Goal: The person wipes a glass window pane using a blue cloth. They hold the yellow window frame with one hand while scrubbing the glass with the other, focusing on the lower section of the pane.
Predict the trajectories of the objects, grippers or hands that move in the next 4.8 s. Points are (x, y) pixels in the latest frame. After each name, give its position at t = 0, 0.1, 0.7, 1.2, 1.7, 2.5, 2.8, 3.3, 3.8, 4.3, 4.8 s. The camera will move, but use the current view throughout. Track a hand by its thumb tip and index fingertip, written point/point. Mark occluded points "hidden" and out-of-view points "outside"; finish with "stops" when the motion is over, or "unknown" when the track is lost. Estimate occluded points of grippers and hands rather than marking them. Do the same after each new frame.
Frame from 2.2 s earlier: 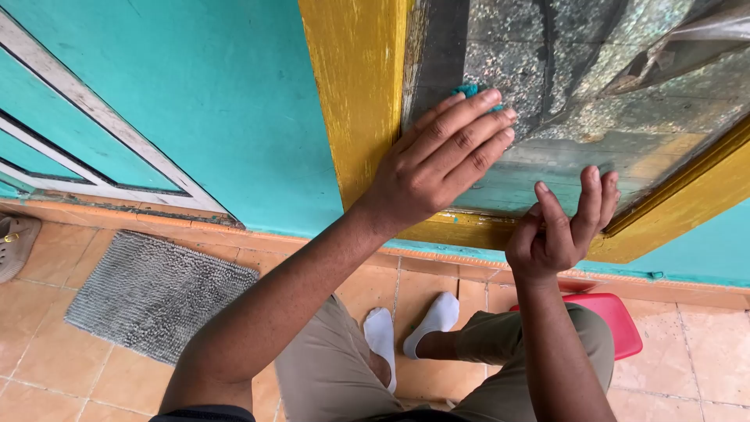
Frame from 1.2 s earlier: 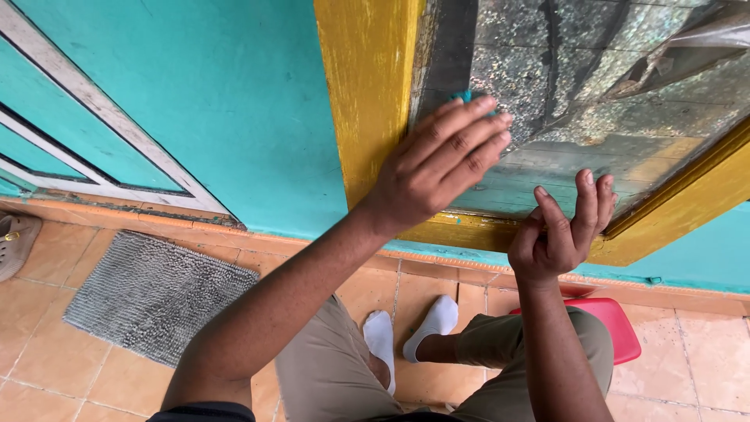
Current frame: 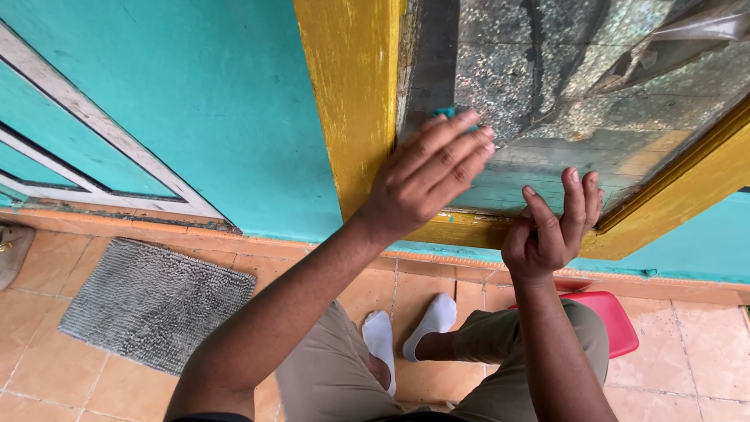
teal blue cloth: (448, 120) (462, 138) (422, 141) (474, 145) (438, 158) (442, 171) (510, 132) (512, 185) (562, 135) (560, 172) (588, 125)
left hand: (481, 155)/(498, 143) (485, 167)/(505, 159) (455, 181)/(463, 168) (502, 181)/(517, 170) (461, 194)/(476, 184) (465, 207)/(476, 194) (525, 178)/(547, 167) (523, 214)/(538, 211) (572, 176)/(600, 168) (582, 205)/(596, 198) (616, 181)/(635, 159)
right hand: (540, 203)/(526, 186) (540, 202)/(526, 185) (541, 202)/(526, 186) (536, 205)/(522, 189) (538, 209)/(524, 191) (534, 211)/(522, 193) (618, 214)/(602, 187) (646, 207)/(647, 171) (667, 205)/(668, 168) (659, 195)/(668, 156) (661, 196)/(688, 158)

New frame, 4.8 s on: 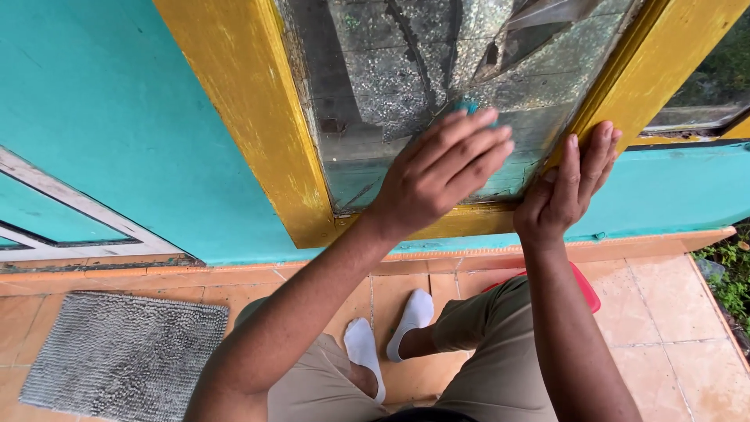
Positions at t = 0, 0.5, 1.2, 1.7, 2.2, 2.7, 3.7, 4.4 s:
teal blue cloth: (471, 114) (482, 151) (507, 90) (476, 174) (503, 105) (450, 177) (388, 169) (361, 161)
left hand: (504, 160)/(515, 138) (504, 180)/(515, 171) (532, 127)/(549, 119) (483, 200)/(490, 204) (535, 144)/(545, 136) (477, 209)/(484, 200) (355, 220)/(378, 140) (297, 179)/(303, 136)
right hand: (561, 167)/(575, 130) (560, 172)/(576, 136) (563, 179)/(569, 146) (564, 183)/(571, 144) (560, 178)/(580, 143) (551, 181)/(571, 145) (412, 193)/(413, 172) (355, 190)/(333, 179)

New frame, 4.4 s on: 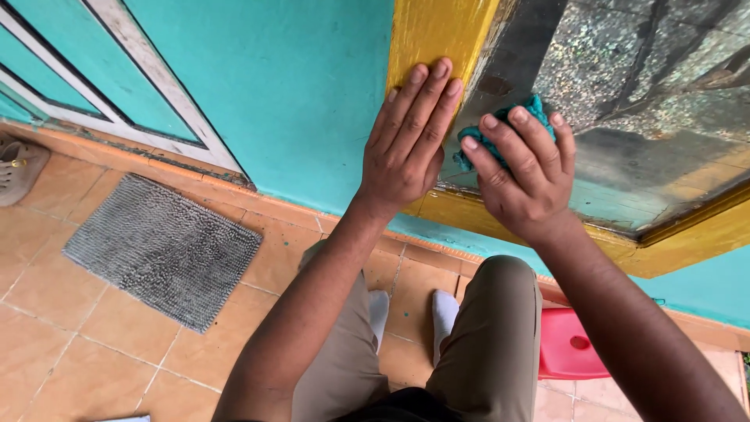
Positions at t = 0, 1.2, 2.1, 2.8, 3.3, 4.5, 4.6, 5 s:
teal blue cloth: (506, 132) (582, 104) (605, 101) (556, 138) (572, 75) (505, 136) (506, 153) (575, 98)
left hand: (430, 129)/(456, 85) (447, 149)/(452, 99) (445, 153)/(450, 102) (445, 155)/(452, 102) (444, 155)/(453, 106) (442, 161)/(450, 112) stops
right hand: (486, 161)/(464, 142) (544, 121)/(535, 108) (578, 112)/(565, 101) (526, 159)/(514, 147) (537, 100)/(524, 80) (487, 167)/(462, 149) (489, 178)/(468, 166) (553, 117)/(535, 104)

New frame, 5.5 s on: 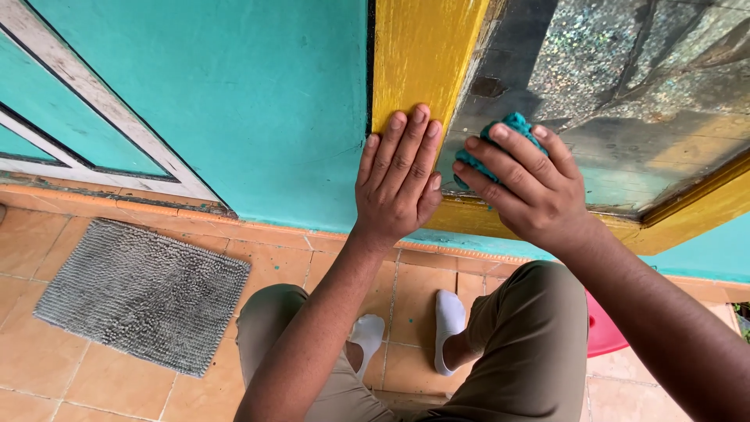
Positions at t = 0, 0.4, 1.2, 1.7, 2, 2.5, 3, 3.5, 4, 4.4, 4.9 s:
teal blue cloth: (498, 150) (557, 146) (559, 147) (517, 112) (493, 166) (578, 91) (499, 157) (576, 120) (498, 153) (568, 145) (525, 113)
left hand: (435, 178)/(436, 127) (440, 179)/(436, 130) (442, 159)/(445, 105) (429, 171)/(441, 120) (436, 171)/(447, 119) (440, 177)/(445, 125) stops
right hand: (480, 178)/(454, 165) (544, 172)/(517, 158) (547, 179)/(508, 164) (493, 139)/(471, 131) (484, 193)/(458, 186) (546, 116)/(538, 110) (494, 193)/(463, 182) (550, 146)/(532, 140) (489, 188)/(460, 177) (554, 173)/(531, 161) (483, 166)/(491, 131)

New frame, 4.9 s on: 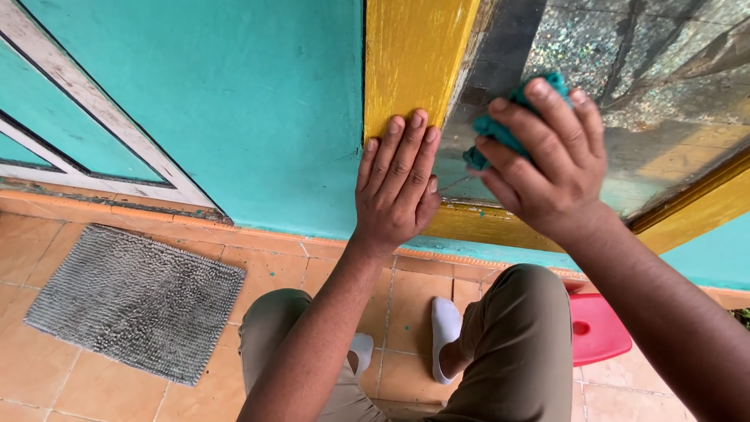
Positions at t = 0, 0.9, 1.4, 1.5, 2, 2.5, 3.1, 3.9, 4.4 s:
teal blue cloth: (512, 122) (515, 131) (516, 163) (546, 160) (523, 98) (509, 180) (497, 109) (552, 133) (486, 121)
right hand: (472, 173)/(480, 140) (462, 180)/(484, 132) (493, 187)/(479, 181) (517, 183)/(509, 180) (486, 132)/(479, 123) (500, 215)/(474, 201) (464, 138)/(450, 130) (518, 164)/(518, 162) (456, 156)/(453, 139)

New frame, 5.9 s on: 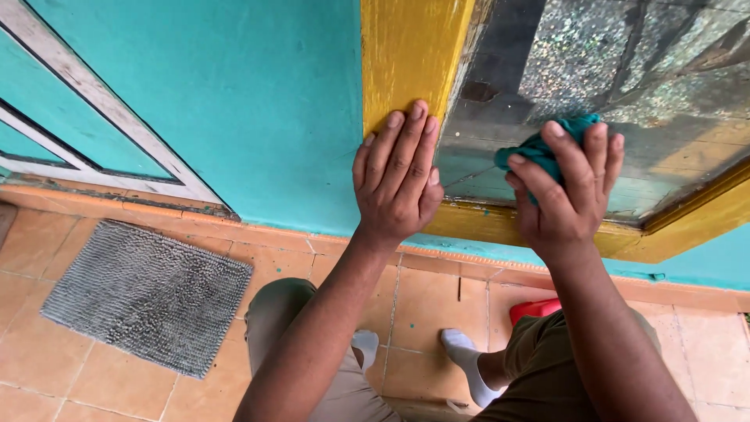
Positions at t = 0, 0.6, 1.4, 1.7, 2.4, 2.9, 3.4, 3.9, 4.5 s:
teal blue cloth: (546, 149) (532, 86) (583, 97) (482, 151) (517, 137) (623, 115) (533, 156) (691, 134) (534, 164)
left hand: (430, 172)/(434, 123) (431, 175)/(436, 123) (426, 180)/(434, 129) (430, 181)/(435, 131) (432, 183)/(433, 134) (433, 185)/(433, 137) (455, 195)/(451, 148) stops
right hand: (516, 181)/(513, 159) (490, 122)/(497, 94) (541, 122)/(549, 109) (472, 178)/(456, 171) (489, 166)/(481, 158) (589, 140)/(586, 135) (508, 180)/(500, 171) (651, 157)/(659, 138) (520, 187)/(504, 177)

